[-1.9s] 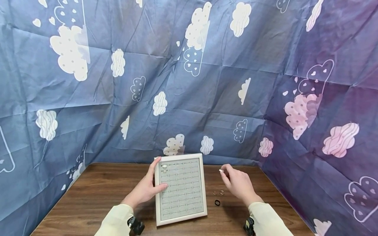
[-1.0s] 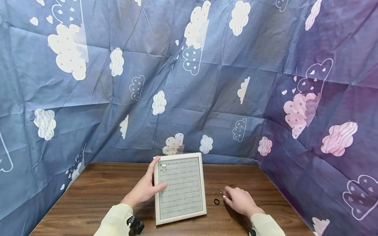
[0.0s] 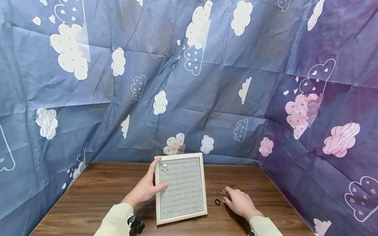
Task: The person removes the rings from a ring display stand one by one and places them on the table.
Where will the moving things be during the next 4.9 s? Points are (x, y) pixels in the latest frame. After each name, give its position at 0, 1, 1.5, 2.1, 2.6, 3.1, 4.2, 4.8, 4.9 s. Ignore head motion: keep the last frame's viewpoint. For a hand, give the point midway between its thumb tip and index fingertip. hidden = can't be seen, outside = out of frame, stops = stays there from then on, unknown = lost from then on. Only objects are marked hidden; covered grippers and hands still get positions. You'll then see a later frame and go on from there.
gold ring with large white stone: (165, 165) (165, 165) (165, 165) (165, 165) (165, 165) (164, 165) (178, 161) (194, 162) (198, 163)
right hand: (230, 198) (205, 166) (190, 164) (177, 165) (171, 166) (171, 166) (185, 162) (201, 164) (204, 164)

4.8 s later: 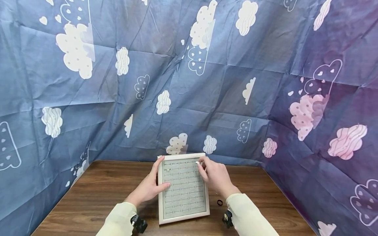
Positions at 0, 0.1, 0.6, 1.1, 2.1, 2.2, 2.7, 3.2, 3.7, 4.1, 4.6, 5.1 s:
gold ring with large white stone: (197, 163) (201, 163) (211, 167) (219, 174) (221, 209) stops
right hand: (204, 164) (207, 164) (219, 168) (226, 176) (228, 210) (228, 212) (228, 214) (224, 189) (217, 173) (207, 169) (193, 167) (180, 169)

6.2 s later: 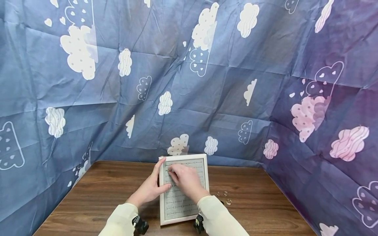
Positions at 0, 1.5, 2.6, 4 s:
thin ring with pearl: (169, 170) (189, 166) (216, 172) (229, 202)
right hand: (175, 171) (195, 168) (224, 174) (237, 204)

